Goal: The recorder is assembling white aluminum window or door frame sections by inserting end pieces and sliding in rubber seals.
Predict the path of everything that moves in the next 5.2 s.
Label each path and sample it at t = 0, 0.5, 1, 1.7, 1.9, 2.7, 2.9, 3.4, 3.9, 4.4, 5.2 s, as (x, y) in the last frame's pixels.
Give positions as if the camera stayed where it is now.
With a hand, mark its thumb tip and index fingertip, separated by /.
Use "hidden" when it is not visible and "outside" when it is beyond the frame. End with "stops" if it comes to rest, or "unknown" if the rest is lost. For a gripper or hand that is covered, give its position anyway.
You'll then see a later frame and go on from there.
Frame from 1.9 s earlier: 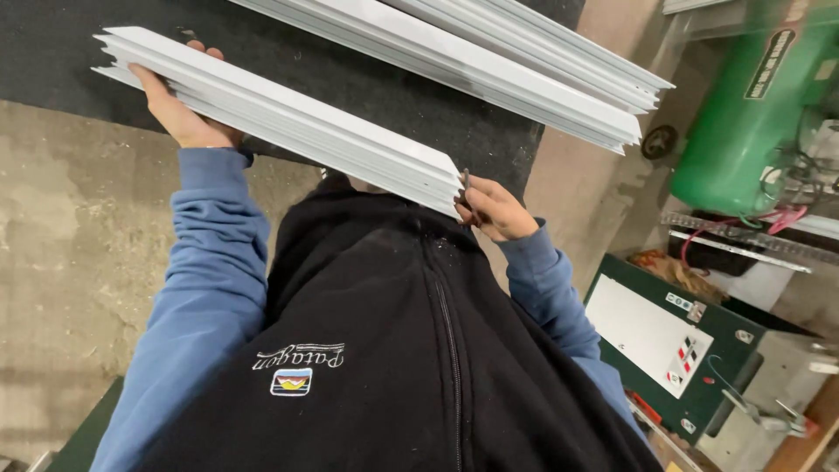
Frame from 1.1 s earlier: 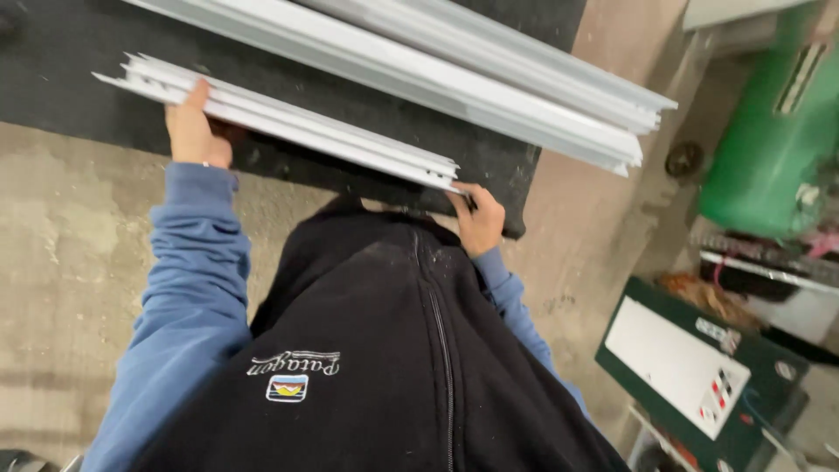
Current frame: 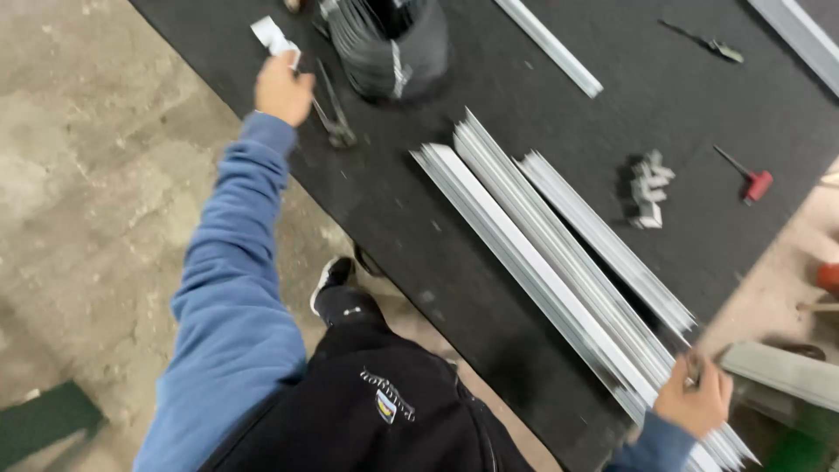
short white aluminum profile with slots: hidden outside (343, 78) (527, 290) (520, 290) (550, 332) (548, 331) (551, 336) (554, 339) (551, 341) (575, 461)
small metal deburring blade: (691, 376) (605, 361) (588, 414) (626, 454) (619, 446) (599, 446) (603, 455) outside outside (610, 461) outside
left hand: (308, 69)/(300, 50) outside unknown
right hand: (676, 354)/(688, 348) (594, 352)/(608, 344) (580, 399)/(593, 394) (626, 461)/(629, 452) (618, 454)/(622, 445) (605, 464)/(607, 460) (609, 468)/(611, 466) outside/(629, 470) (625, 463)/(631, 458) (594, 467)/(606, 462) outside

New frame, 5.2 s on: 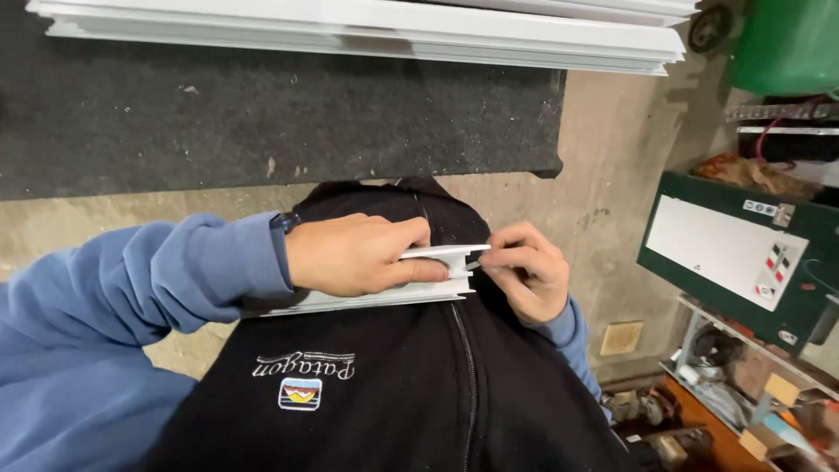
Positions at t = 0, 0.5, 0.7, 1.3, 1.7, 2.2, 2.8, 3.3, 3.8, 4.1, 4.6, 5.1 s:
short white aluminum profile with slots: (334, 296) (333, 293) (333, 283) (332, 296) (329, 296) (326, 293) (327, 292) (329, 292) (326, 292) (324, 291) (328, 286) (371, 256)
small metal deburring blade: (477, 264) (495, 260) (485, 239) (481, 256) (498, 246) (480, 241) (475, 262) (471, 265) (472, 268) (472, 261) (504, 249) (497, 247)
left hand: (441, 278)/(413, 260) (430, 308)/(405, 262) (428, 309)/(405, 260) (428, 308)/(406, 261) (428, 308)/(407, 263) (424, 305)/(401, 259) (424, 304)/(399, 257) (424, 301)/(396, 255) (424, 298)/(399, 255) (423, 297)/(393, 250) (431, 225)/(442, 238) (465, 196)/(475, 238)
right hand: (491, 261)/(490, 258) (486, 258)/(520, 272) (514, 252)/(526, 252) (489, 248)/(526, 264) (483, 246)/(530, 264) (484, 246)/(533, 265) (489, 258)/(538, 278) (475, 262)/(527, 286) (473, 267)/(518, 284) (473, 264)/(518, 282) (506, 245)/(529, 255) (502, 239)/(522, 256)

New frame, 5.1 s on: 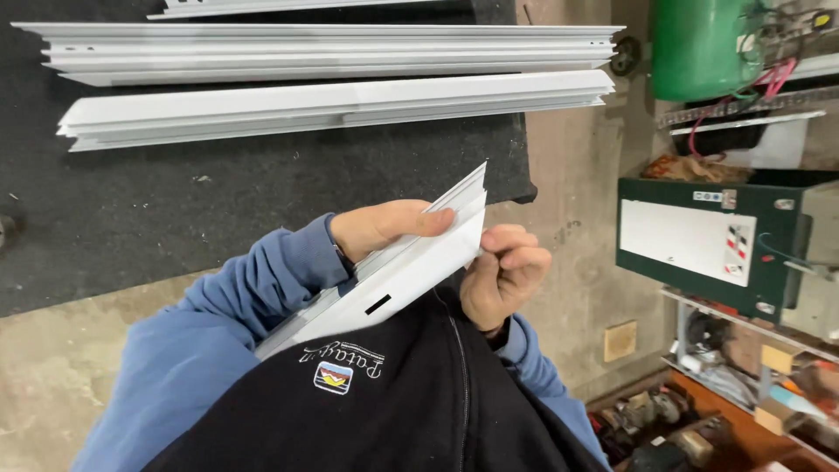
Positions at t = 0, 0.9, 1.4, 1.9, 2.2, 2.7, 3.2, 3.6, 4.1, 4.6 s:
short white aluminum profile with slots: (374, 282) (362, 287) (360, 286) (355, 290) (353, 293) (329, 277) (84, 206) (196, 227) (208, 190) (224, 174)
small metal deburring blade: (482, 252) (478, 248) (489, 228) (507, 225) (504, 228) (492, 254) (343, 200) (383, 206) (395, 205) (433, 232)
left hand: (445, 213)/(462, 249) (443, 213)/(456, 247) (443, 219)/(452, 246) (445, 231)/(448, 253) (441, 226)/(449, 245) (400, 212)/(408, 225) outside (31, 245)/(71, 209) (368, 226)/(338, 188) (385, 219)/(353, 177)
right hand: (485, 244)/(506, 255) (487, 247)/(514, 264) (488, 222)/(512, 247) (477, 222)/(518, 209) (476, 227)/(501, 215) (467, 241)/(462, 232) (328, 243)/(298, 189) (365, 225)/(357, 214) (397, 192)/(371, 190) (437, 227)/(429, 218)

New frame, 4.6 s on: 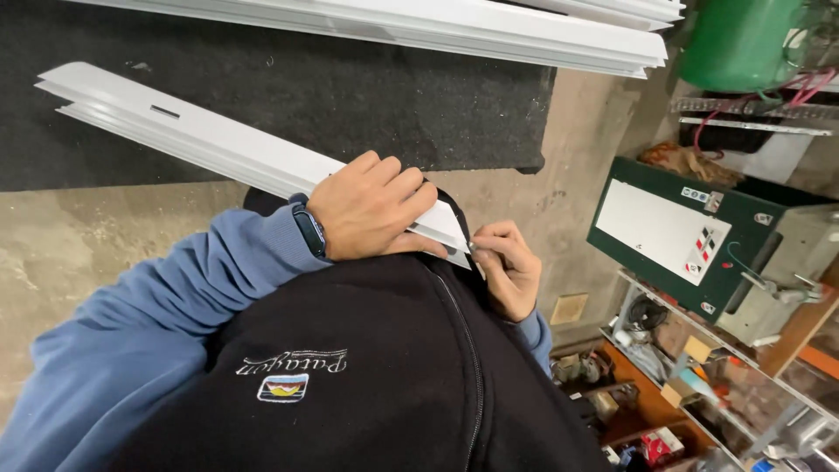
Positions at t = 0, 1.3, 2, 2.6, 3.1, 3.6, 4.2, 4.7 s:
short white aluminum profile with slots: (262, 160) (264, 156) (268, 161) (267, 162) (275, 169) (284, 163) (287, 170) (277, 160)
small metal deburring blade: (475, 257) (467, 247) (469, 247) (501, 243) (477, 236) (465, 236) (496, 240) (469, 245)
left hand: (442, 252)/(415, 194) (445, 257)/(417, 207) (442, 258)/(416, 203) (439, 258)/(413, 204) (443, 258)/(411, 214) (444, 256)/(408, 219) (444, 265)/(414, 221) (442, 273)/(416, 216)
right hand: (479, 251)/(475, 242) (484, 250)/(483, 242) (489, 250)/(527, 259) (501, 251)/(513, 246) (486, 241)/(513, 262) (479, 237)/(506, 274) (513, 243)/(544, 263) (480, 245)/(513, 258)

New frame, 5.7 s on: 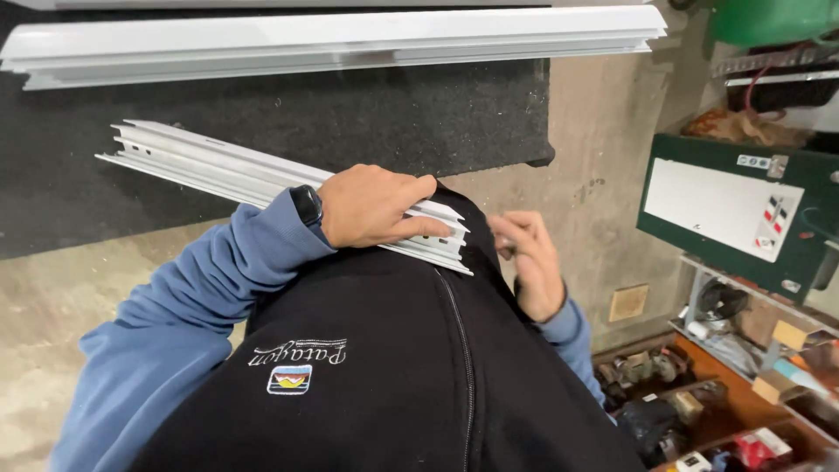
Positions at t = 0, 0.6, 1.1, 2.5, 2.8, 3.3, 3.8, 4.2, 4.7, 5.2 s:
short white aluminum profile with slots: (278, 184) (274, 178) (266, 171) (270, 203) (271, 208) (275, 218) (269, 217) (270, 217) (261, 215) (258, 218)
small metal deburring blade: (503, 245) (466, 233) (461, 223) (462, 211) (470, 218) (463, 217) (451, 205) (459, 211) (489, 211) (460, 222)
left hand: (444, 236)/(415, 202) (438, 221)/(417, 201) (430, 213)/(406, 199) (438, 200)/(406, 189) (438, 200)/(403, 189) (430, 197)/(397, 190) (429, 195)/(398, 183) (431, 199)/(394, 184) (433, 203)/(394, 182) (435, 209)/(392, 182)
right hand: (524, 253)/(494, 230) (472, 237)/(478, 233) (465, 224)/(493, 244) (469, 209)/(506, 228) (482, 215)/(511, 228) (464, 213)/(501, 228) (458, 211)/(496, 220) (469, 216)/(508, 215) (503, 203)/(531, 203) (481, 209)/(509, 204)

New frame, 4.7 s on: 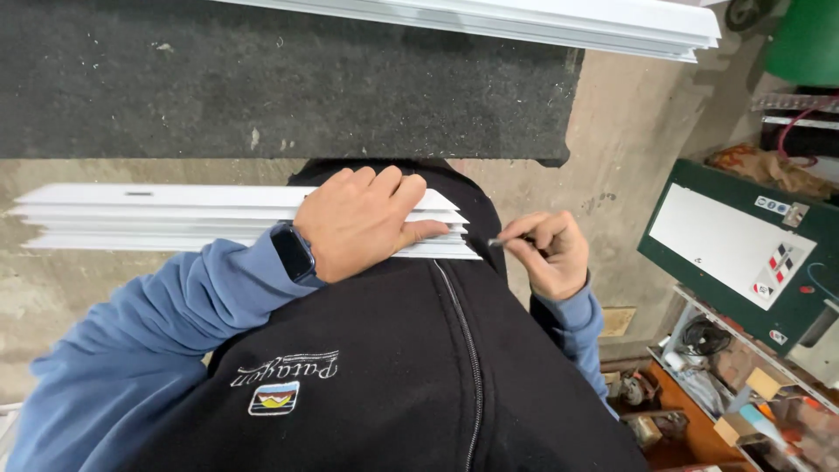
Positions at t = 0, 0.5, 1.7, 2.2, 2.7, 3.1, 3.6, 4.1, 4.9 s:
short white aluminum profile with slots: (249, 216) (245, 221) (294, 213) (291, 220) (256, 244) (112, 353) (399, 254) (415, 227) (414, 217)
small metal deburring blade: (498, 241) (466, 249) (488, 266) (533, 234) (551, 244) (565, 252) (551, 232) (564, 239) (551, 237)
left hand: (441, 232)/(402, 200) (442, 240)/(400, 202) (430, 260)/(399, 201) (429, 263)/(393, 203) (413, 252)/(374, 210) (453, 350)/(389, 303) (484, 169)/(495, 229) (527, 180)/(508, 245) (530, 176)/(501, 239)
right hand: (514, 235)/(545, 242) (490, 240)/(522, 241) (494, 253)/(531, 252) (507, 264)/(506, 231) (483, 305)/(452, 254) (593, 274)/(551, 236) (536, 233)/(552, 233) (580, 221)/(581, 227) (581, 250)/(610, 292)

